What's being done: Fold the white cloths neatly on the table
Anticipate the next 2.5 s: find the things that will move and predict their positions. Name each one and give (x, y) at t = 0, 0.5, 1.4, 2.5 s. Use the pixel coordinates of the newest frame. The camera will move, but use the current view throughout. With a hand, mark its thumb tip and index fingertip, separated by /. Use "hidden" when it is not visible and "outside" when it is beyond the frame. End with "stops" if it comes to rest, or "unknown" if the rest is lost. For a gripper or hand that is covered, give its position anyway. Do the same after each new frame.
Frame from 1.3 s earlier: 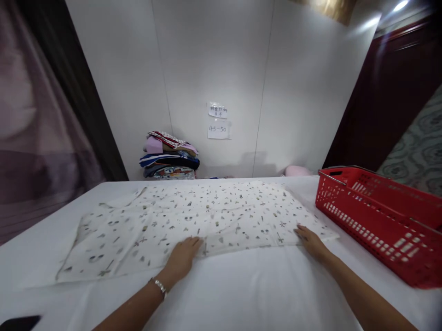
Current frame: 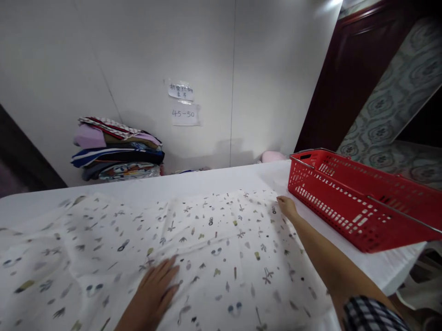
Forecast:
white patterned cloth: (169, 250) (168, 244) (168, 274) (164, 285)
right hand: (279, 201)/(274, 200) (272, 194)/(272, 194) (205, 297)/(203, 296) (208, 312)/(197, 306)

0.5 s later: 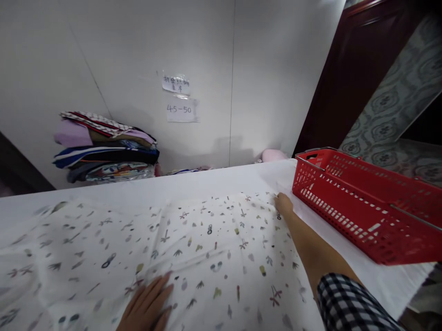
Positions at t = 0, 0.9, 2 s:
white patterned cloth: (162, 256) (158, 306) (151, 330)
right hand: (276, 197)/(276, 198) outside outside

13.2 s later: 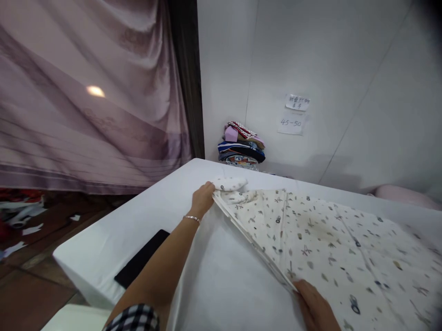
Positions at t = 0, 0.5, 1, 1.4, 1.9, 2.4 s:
white patterned cloth: (321, 244) (301, 240) (300, 242) (297, 242) (297, 242) (291, 243)
left hand: (214, 195)/(215, 194) (190, 220)/(193, 217) (219, 251)/(226, 256) (209, 250)/(225, 244) (210, 238)/(210, 229) (194, 216)/(211, 215)

